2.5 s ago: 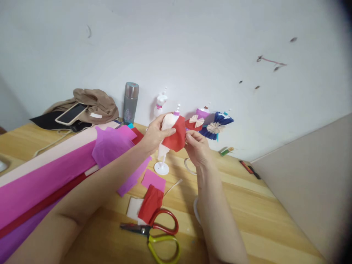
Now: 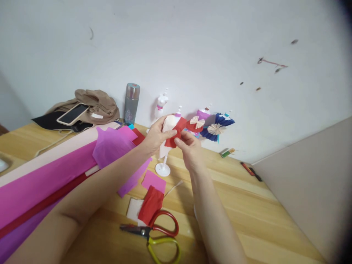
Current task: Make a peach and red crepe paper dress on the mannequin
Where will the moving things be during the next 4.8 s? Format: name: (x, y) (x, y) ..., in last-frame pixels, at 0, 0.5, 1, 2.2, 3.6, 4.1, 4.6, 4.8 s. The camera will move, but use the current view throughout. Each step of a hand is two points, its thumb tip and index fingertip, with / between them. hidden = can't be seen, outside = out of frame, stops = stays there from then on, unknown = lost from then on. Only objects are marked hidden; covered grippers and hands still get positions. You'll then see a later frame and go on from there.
mannequin with peach and red paper dress: (172, 134) (173, 136) (190, 142) (196, 153) (174, 147) (171, 147) stops
left hand: (180, 132)/(176, 116) (182, 133)/(178, 118) (186, 139)/(186, 138) (185, 145)/(189, 150) (179, 132)/(172, 132) (174, 121)/(169, 126) stops
right hand: (173, 138)/(175, 131) (172, 137)/(174, 134) (196, 141)/(192, 135) unknown

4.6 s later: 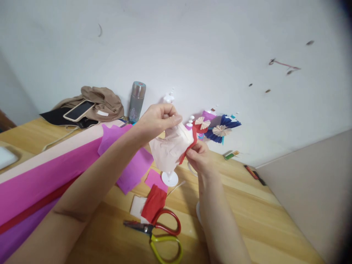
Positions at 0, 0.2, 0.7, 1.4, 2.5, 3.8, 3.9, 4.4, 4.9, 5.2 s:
mannequin with peach and red paper dress: (178, 147) (178, 147) (177, 147) (177, 147) (176, 147) (175, 151) (182, 152) (259, 201) (261, 200) (255, 193)
left hand: (182, 119)/(175, 123) (182, 119)/(176, 123) (180, 117)/(175, 122) (178, 115)/(172, 121) (184, 130)/(180, 129) (185, 140)/(186, 135) (185, 139)/(185, 129) (220, 199)/(205, 216) (211, 215)/(221, 203) (207, 202)/(204, 212)
right hand: (186, 152)/(181, 143) (186, 152)/(181, 143) (185, 153)/(181, 146) (184, 152)/(180, 143) (181, 148)/(181, 141) (182, 154)/(181, 141) (187, 157)/(187, 145) (273, 194)/(223, 171) (300, 194)/(255, 182) (287, 190)/(253, 184)

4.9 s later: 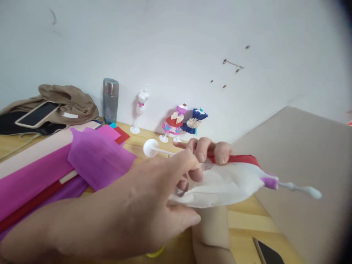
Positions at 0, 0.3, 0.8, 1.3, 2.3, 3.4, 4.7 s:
mannequin with peach and red paper dress: (223, 178) (218, 173) (221, 175) (215, 181) (197, 168) (162, 134) (161, 134)
left hand: (185, 203)/(193, 189) (182, 191)/(180, 202) (182, 179)/(185, 187) (176, 165)/(173, 177) (179, 150)/(182, 152) unknown
right hand: (248, 167)/(218, 164) (239, 166)/(217, 166) (251, 178)/(216, 169) (240, 200)/(207, 181) unknown

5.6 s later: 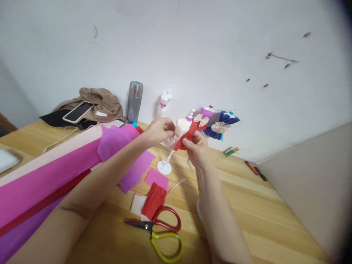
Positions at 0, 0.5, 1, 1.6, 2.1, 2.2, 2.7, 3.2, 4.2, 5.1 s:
left hand: (171, 134)/(175, 133) (173, 136)/(172, 144) unknown
right hand: (181, 139)/(182, 132) (183, 137)/(184, 130) (183, 136)/(184, 129) (182, 137)/(183, 128) (180, 135)/(181, 128) (180, 135)/(181, 128) (179, 134)/(181, 131) (180, 133)/(182, 130) (181, 134)/(180, 132) (189, 132)/(182, 130)

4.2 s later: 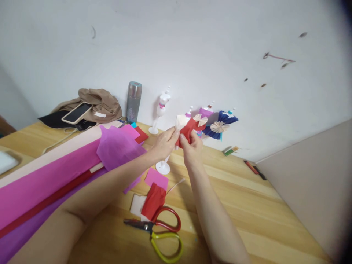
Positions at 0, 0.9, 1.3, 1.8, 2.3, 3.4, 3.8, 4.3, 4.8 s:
left hand: (178, 130)/(177, 139) (180, 133)/(182, 138) (182, 135)/(184, 139) (180, 134)/(180, 138) (178, 122)/(181, 125) (184, 128)/(187, 131) (181, 126)/(181, 131) (183, 127)/(184, 130) (185, 129)/(189, 132)
right hand: (180, 134)/(179, 132) (188, 132)/(181, 130) (189, 133)/(181, 133) (187, 131)/(187, 137) (191, 130)/(188, 128) (185, 133)/(187, 134) stops

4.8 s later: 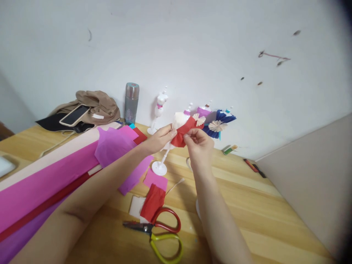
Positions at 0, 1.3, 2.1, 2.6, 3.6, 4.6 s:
mannequin with peach and red paper dress: (179, 133) (176, 142) (175, 136) (175, 134) (179, 137) (177, 132)
left hand: (182, 130)/(186, 132) (175, 131)/(180, 140) (175, 128)/(181, 133) (175, 126)/(178, 130) (179, 133)/(183, 136) (180, 131)/(178, 135)

